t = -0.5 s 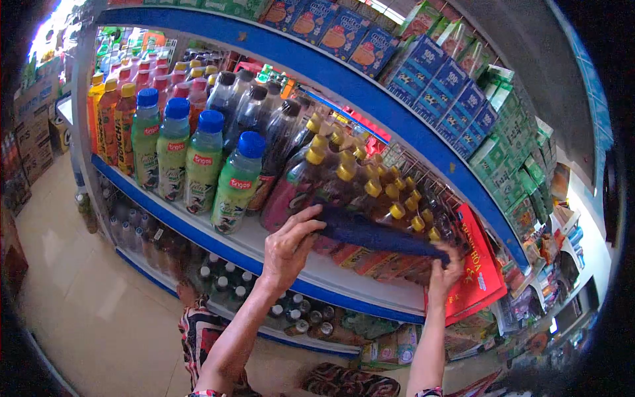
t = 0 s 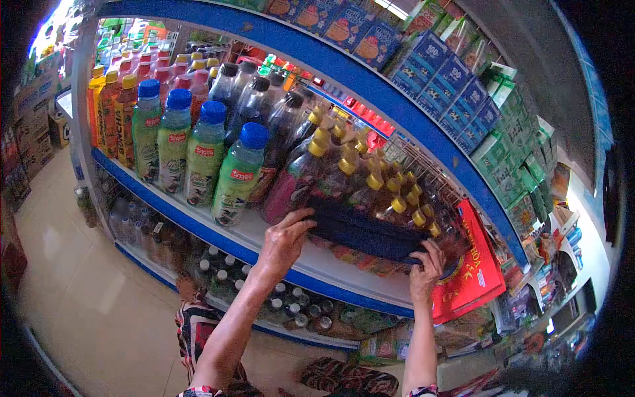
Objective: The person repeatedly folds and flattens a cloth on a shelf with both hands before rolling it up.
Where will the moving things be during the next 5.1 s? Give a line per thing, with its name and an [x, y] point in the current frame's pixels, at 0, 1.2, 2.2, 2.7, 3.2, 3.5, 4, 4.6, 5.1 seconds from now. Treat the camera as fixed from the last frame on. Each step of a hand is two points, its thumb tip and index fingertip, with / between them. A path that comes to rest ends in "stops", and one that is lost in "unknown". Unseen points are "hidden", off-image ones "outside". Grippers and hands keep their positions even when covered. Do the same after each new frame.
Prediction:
dark blue cloth: [367, 233] [325, 267] [338, 233] [348, 209] [318, 194] [322, 191] [332, 189] [340, 195] [375, 218]
left hand: [304, 233]/[313, 223] [277, 235]/[279, 223] [279, 224]/[289, 215] [304, 240]/[302, 225] [309, 248]/[299, 243] [310, 248]/[300, 244] [317, 253]/[314, 247] [320, 258]/[317, 253] [346, 275]/[344, 267]
right hand: [418, 265]/[414, 258] [374, 281]/[377, 271] [384, 243]/[385, 233] [381, 180]/[380, 166] [308, 151]/[304, 129] [315, 155]/[315, 128] [325, 130]/[326, 119] [355, 144]/[352, 132] [392, 174]/[391, 163]

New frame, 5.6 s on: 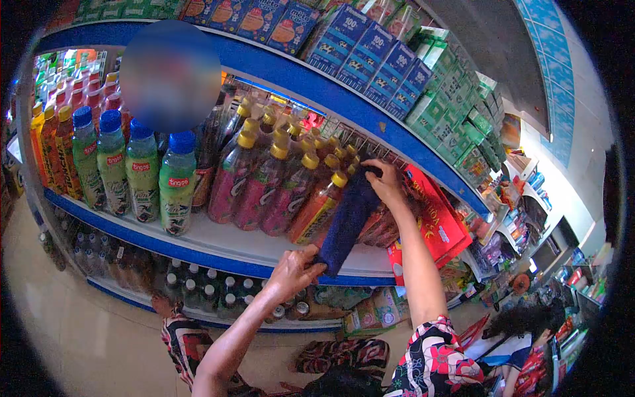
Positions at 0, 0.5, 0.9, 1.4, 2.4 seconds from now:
dark blue cloth: [350, 218] [367, 225] [371, 235] [358, 237] [357, 219]
left hand: [323, 265]/[314, 263] [335, 273]/[328, 266] [342, 279]/[337, 270] [327, 273]/[324, 263] [321, 261]/[319, 257]
right hand: [365, 176]/[361, 165] [385, 186]/[383, 177] [390, 193]/[390, 185] [382, 204]/[387, 187] [384, 179]/[397, 158]

